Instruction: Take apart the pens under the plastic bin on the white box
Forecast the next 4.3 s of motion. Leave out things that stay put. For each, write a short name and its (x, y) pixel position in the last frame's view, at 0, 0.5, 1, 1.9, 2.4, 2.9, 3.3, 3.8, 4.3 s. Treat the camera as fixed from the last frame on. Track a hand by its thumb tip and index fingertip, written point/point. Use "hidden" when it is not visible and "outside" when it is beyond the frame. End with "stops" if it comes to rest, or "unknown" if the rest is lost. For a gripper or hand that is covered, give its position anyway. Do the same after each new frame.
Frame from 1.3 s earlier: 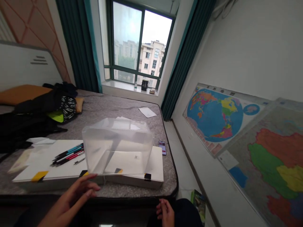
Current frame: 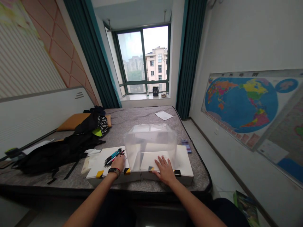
black and clear pen: (122, 163) (123, 164) (143, 168) (154, 153) (151, 151) (149, 152) (148, 154) (150, 152) (151, 152)
left hand: (124, 159)/(125, 158) (123, 169)/(125, 167) (142, 172)/(144, 171) (151, 155)/(153, 154) (149, 153)/(150, 151) (148, 154)/(150, 150) (146, 157)/(146, 152) (149, 154)/(150, 152) (150, 155)/(151, 154)
right hand: (154, 171)/(155, 160) (156, 167)/(157, 158) (155, 167)/(157, 158) (159, 149)/(160, 156) (157, 153)/(158, 157) (161, 175)/(153, 164) (160, 170)/(153, 165) (158, 146)/(158, 153) (156, 150)/(158, 156)

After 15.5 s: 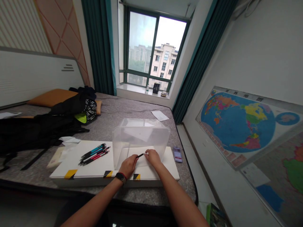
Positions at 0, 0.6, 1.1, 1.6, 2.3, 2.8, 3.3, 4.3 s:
right hand: (146, 154)/(146, 153) (168, 172)/(166, 170) (175, 155)/(183, 156) (174, 154)/(181, 153) (174, 156)/(181, 155) (170, 163)/(169, 163) (146, 154)/(147, 151) (150, 151)/(149, 150)

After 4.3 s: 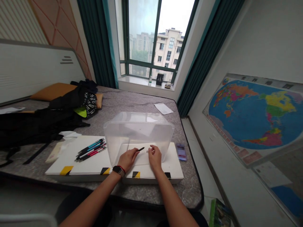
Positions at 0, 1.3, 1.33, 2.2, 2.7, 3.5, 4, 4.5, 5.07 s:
right hand: (151, 148)/(150, 146) (147, 153)/(145, 151) (147, 153)/(145, 151) (151, 149)/(151, 147) (148, 150)/(149, 146) (149, 149)/(148, 151) (148, 151)/(147, 153) (145, 152)/(144, 153) (142, 155)/(142, 157)

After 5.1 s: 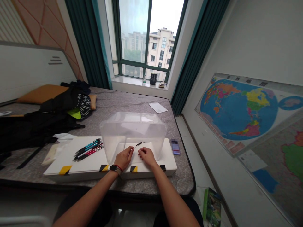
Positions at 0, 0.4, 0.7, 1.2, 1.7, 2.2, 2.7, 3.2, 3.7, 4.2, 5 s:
black and clear pen: (134, 149) (134, 148) (134, 152) (135, 154) (144, 152) (145, 148) (145, 146) (141, 147) (140, 148) (134, 147) (133, 152)
left hand: (133, 151)/(134, 150) (134, 145)/(134, 146) (134, 142)/(134, 144) (135, 144)/(135, 147) (132, 141)/(133, 143) (130, 148)/(131, 147) (137, 149)/(138, 148) (138, 145)/(138, 144) (137, 143)/(137, 141) (130, 145)/(130, 143) (129, 151)/(130, 148)
right hand: (139, 151)/(139, 153) (138, 149)/(137, 150) (135, 152)/(135, 150) (134, 158)/(135, 156) (143, 154)/(144, 152) (145, 146)/(147, 146) (144, 145)/(148, 143) (144, 145)/(144, 145) (145, 145)/(142, 148) (141, 148)/(140, 148) (141, 148)/(142, 146)

